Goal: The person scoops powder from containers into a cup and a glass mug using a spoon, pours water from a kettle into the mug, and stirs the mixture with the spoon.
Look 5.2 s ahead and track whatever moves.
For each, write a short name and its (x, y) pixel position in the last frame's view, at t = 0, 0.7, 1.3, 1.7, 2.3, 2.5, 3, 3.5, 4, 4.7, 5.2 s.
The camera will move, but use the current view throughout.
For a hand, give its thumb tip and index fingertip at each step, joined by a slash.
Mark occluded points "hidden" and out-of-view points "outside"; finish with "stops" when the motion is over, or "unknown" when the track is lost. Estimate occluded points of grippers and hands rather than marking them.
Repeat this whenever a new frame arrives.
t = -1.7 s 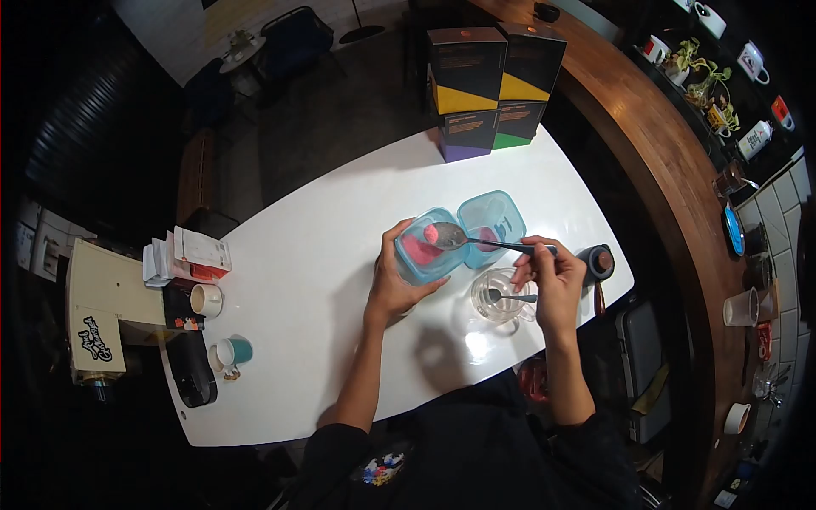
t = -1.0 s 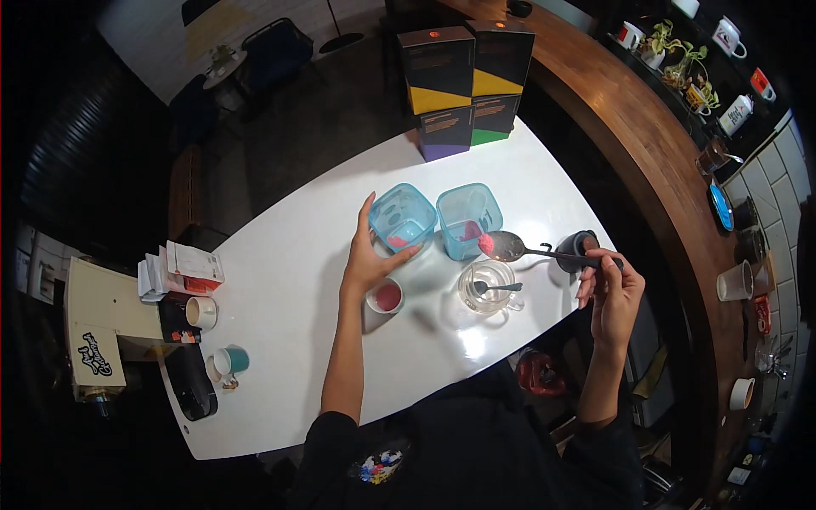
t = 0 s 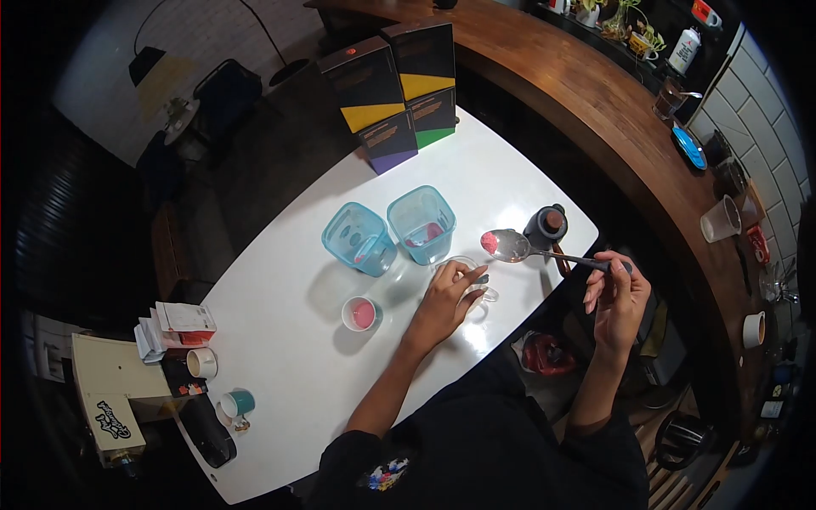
blue translucent plastic container: (422, 223) (422, 223) (422, 223) (422, 223) (422, 223) (422, 223) (422, 223) (422, 223) (422, 223) (422, 223) (434, 239)
long metal spoon: (546, 254) (544, 252) (535, 254) (525, 256) (517, 263) (515, 264) (509, 266) (503, 269) (496, 244) (456, 230) (463, 255)
small metal teaspoon: (479, 278) (457, 276) (366, 288) (329, 315) (345, 312) (345, 312) (340, 306) stops
clear glass mug: (467, 283) (467, 283) (467, 283) (467, 283) (467, 283) (467, 283) (467, 283) (459, 286) (439, 295) (436, 291) (439, 299)
left hand: (480, 290)/(488, 266) (452, 263)/(450, 260) (334, 290)/(328, 292) (301, 311)/(299, 316) (327, 304)/(326, 308) (327, 303)/(320, 304) (435, 311)/(414, 281) (476, 295)/(436, 257) (458, 308)/(424, 270) (453, 305)/(417, 265) (441, 290)/(395, 238)
right hand: (619, 255)/(598, 252) (615, 252)/(595, 248) (606, 252)/(587, 249) (591, 248)/(573, 247) (580, 253)/(560, 253) (577, 255)/(558, 253) (561, 263)/(545, 260) (550, 274)/(538, 270) (566, 246)/(544, 238) (480, 223)/(470, 220) (485, 257)/(475, 250)

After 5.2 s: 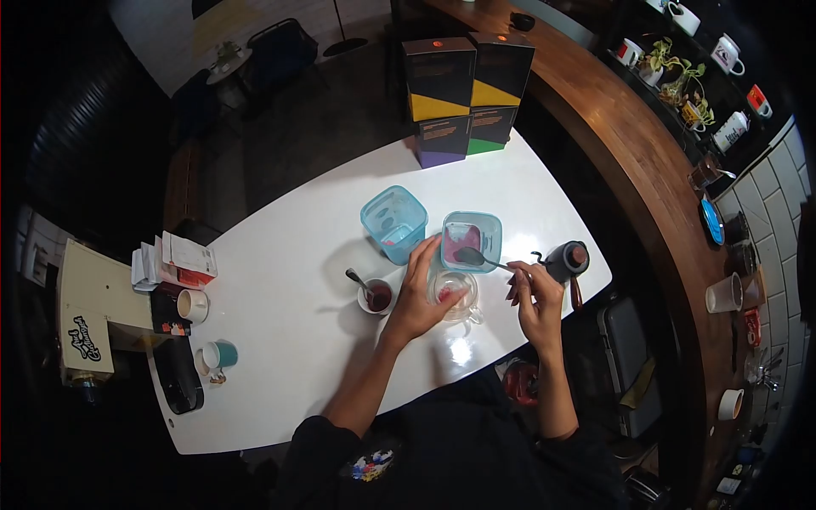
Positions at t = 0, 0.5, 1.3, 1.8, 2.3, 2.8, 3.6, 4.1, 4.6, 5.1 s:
blue translucent plastic container: (471, 242) (475, 247) (480, 253) (488, 254) (486, 252) (484, 251) (481, 250) stops
left hand: (464, 292)/(434, 231) (447, 254)/(446, 230) (452, 260)/(450, 240) (461, 268)/(462, 246) (460, 265)/(459, 245) (455, 264)/(453, 244) (456, 262)/(452, 245) (456, 261)/(452, 243) (457, 261)/(453, 242) (458, 259)/(450, 237)
right hand: (516, 271)/(508, 263) (507, 272)/(499, 254) (494, 275)/(489, 263) (507, 262)/(507, 255) (504, 257)/(499, 255) (518, 259)/(511, 256) (533, 257)/(521, 255) (533, 260)/(521, 257) (534, 262)/(520, 259) (544, 262)/(529, 259)

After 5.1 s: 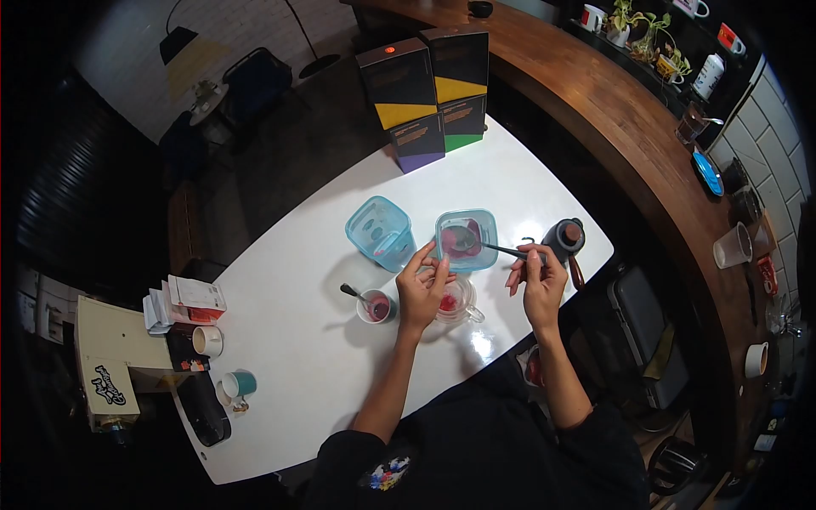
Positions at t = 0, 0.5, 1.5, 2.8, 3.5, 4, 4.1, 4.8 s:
long metal spoon: (491, 246) (490, 250) (491, 248) (486, 256) (485, 241) (478, 237) (476, 237) (472, 244)
right hand: (532, 246)/(517, 246) (532, 248)/(516, 248) (537, 248)/(520, 249) (511, 262)/(502, 255) (505, 258)/(496, 246) (489, 250)/(484, 235) stops

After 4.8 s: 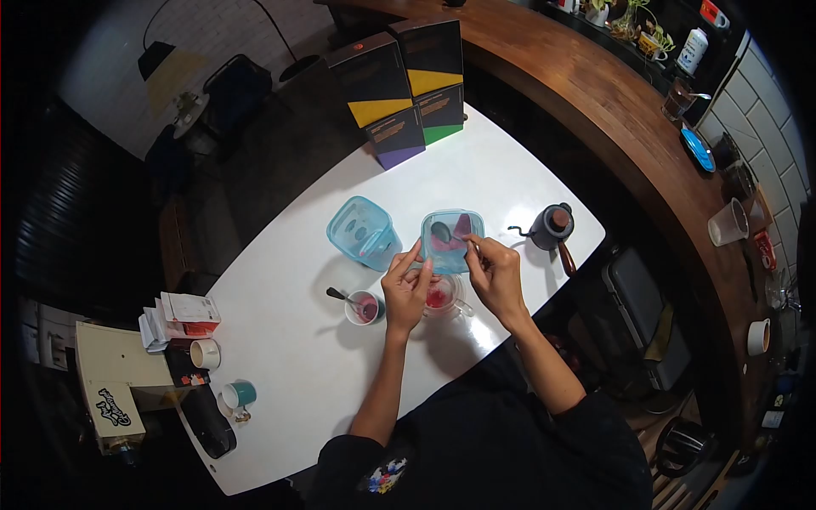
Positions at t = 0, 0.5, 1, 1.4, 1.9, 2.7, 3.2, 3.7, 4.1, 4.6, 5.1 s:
left hand: (430, 260)/(422, 235) (429, 259)/(422, 235) (425, 257)/(418, 236) (427, 258)/(421, 236) (427, 259)/(421, 238) (429, 260)/(422, 237) (430, 261)/(422, 238) (439, 264)/(430, 240) (444, 266)/(434, 242) (446, 267)/(434, 241) (438, 253)/(420, 226)

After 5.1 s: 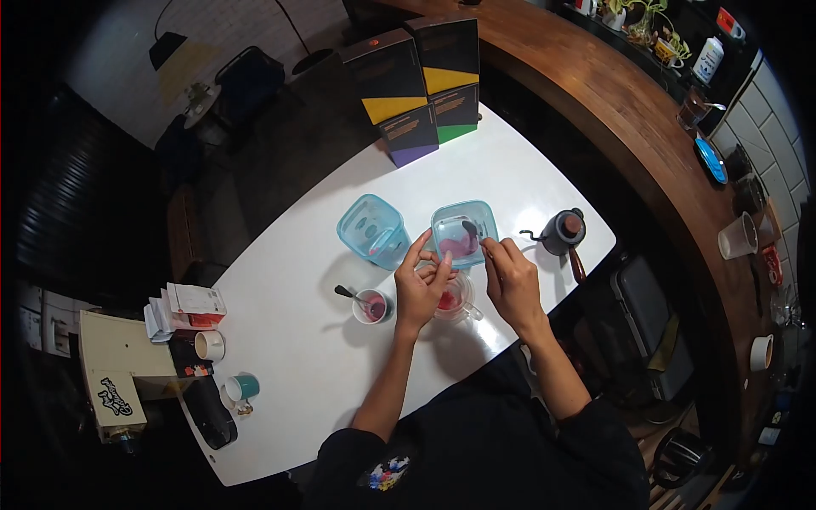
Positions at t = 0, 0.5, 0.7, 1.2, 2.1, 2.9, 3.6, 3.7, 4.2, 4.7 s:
blue translucent plastic container: (464, 235) (461, 229) (462, 227) (461, 229) (456, 223) stops
long metal spoon: (478, 238) (470, 241) (470, 238) (475, 239) (497, 226) (497, 222) (498, 223) (498, 221) (495, 222) hidden
left hand: (449, 255)/(431, 227) (443, 251)/(428, 227) (444, 248)/(428, 228) (445, 252)/(428, 229) (442, 251)/(426, 228) (460, 304)/(425, 262) (465, 315)/(422, 262) (464, 313)/(423, 261) (463, 310)/(426, 261) (462, 309)/(431, 265)
right hand: (488, 251)/(486, 237) (481, 228)/(480, 229) (485, 224)/(483, 224) (499, 223)/(491, 226) (551, 214)/(536, 216) stops

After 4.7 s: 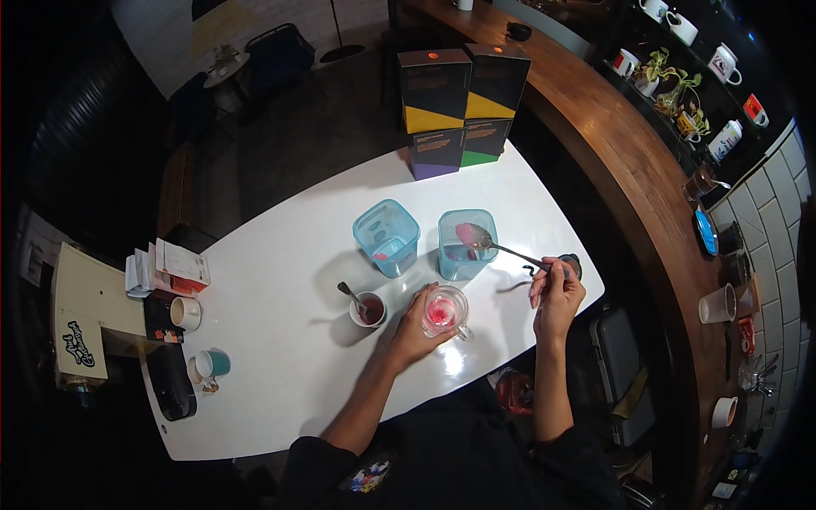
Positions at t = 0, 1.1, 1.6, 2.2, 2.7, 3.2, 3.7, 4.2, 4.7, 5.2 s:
long metal spoon: hidden (506, 254) (510, 257) (502, 298) (504, 304) (511, 286) (499, 251) (487, 258) stops
black gooseneck kettle: (567, 266) (567, 266) (567, 266) (567, 266) (567, 266) (567, 266) (567, 266) (567, 266) (561, 278) (555, 282)

